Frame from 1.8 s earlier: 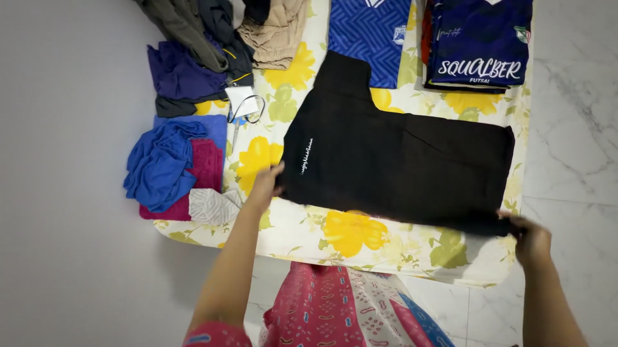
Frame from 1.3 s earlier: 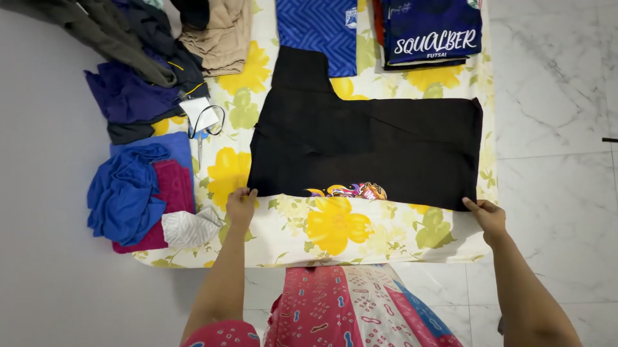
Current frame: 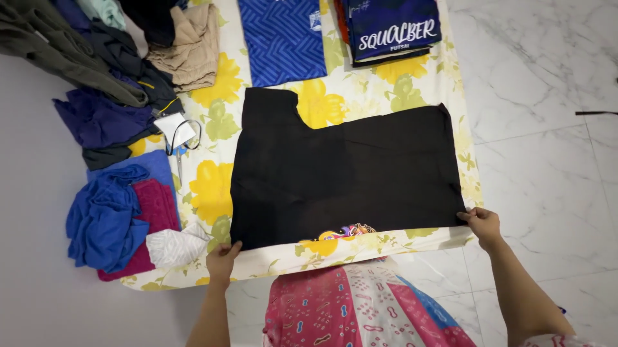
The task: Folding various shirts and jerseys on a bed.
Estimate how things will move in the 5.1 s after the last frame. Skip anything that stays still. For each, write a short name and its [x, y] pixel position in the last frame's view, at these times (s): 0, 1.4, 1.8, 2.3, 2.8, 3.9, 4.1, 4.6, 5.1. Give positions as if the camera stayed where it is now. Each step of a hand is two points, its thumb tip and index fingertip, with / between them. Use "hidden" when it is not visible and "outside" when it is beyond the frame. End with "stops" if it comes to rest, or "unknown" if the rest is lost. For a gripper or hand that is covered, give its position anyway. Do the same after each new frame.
black t-shirt with cartoon print: [343, 178] [351, 168] [351, 171] [351, 167] [359, 183] [354, 193] [352, 190] [352, 185] [354, 184]
left hand: [240, 244]/[235, 249] [257, 200]/[262, 198] [264, 208]/[248, 196] [257, 130]/[240, 128] [246, 168]/[245, 171] [234, 184]/[232, 173] [238, 168]/[243, 161] [248, 161]/[253, 155] [262, 176]/[255, 179]
right hand: [460, 214]/[469, 220] [311, 212]/[301, 211] [338, 206]/[339, 184] [444, 118]/[450, 99] [469, 139]/[470, 137] [428, 169]/[432, 168] [308, 177]/[313, 164] [293, 197]/[299, 166] [306, 179]/[317, 158]

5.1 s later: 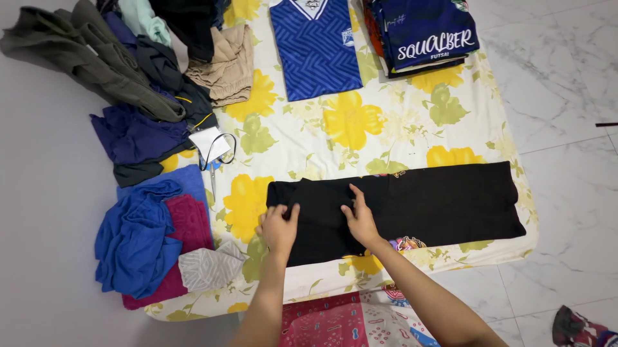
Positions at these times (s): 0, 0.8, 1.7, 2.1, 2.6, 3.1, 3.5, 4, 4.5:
black t-shirt with cartoon print: [394, 212] [397, 210] [340, 215] [341, 217] [342, 194] [338, 196] [335, 194] [337, 196] [477, 195]
left hand: [295, 206]/[287, 210] [360, 218]/[355, 193] [305, 230]/[290, 206] [330, 225]/[323, 199] [292, 184]/[284, 173] [272, 212]/[265, 204] [369, 253]/[369, 251] [372, 257]/[369, 255] [360, 203]/[326, 159]
right hand: [342, 208]/[353, 186] [508, 194]/[526, 194] [350, 243]/[348, 210] [360, 222]/[364, 196] [395, 179]/[398, 172] [391, 259]/[383, 252] [394, 194]/[399, 185] [383, 206]/[371, 206] [506, 193]/[495, 187]

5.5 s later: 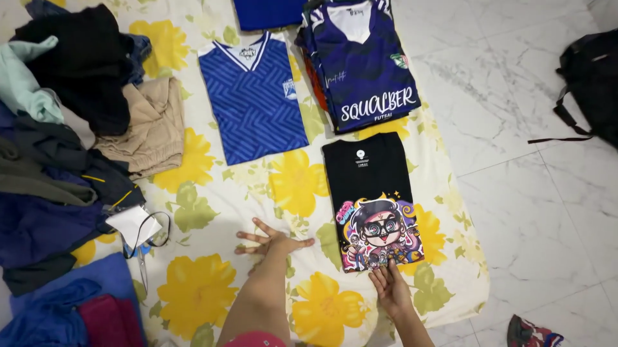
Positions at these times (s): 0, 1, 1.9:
black t-shirt with cartoon print: [373, 202] [380, 190] outside
left hand: [314, 239]/[251, 218] [311, 235]/[265, 209] [298, 225]/[274, 206]
right hand: [394, 263]/[384, 263] [396, 222]/[398, 215] [414, 43]/[420, 24]

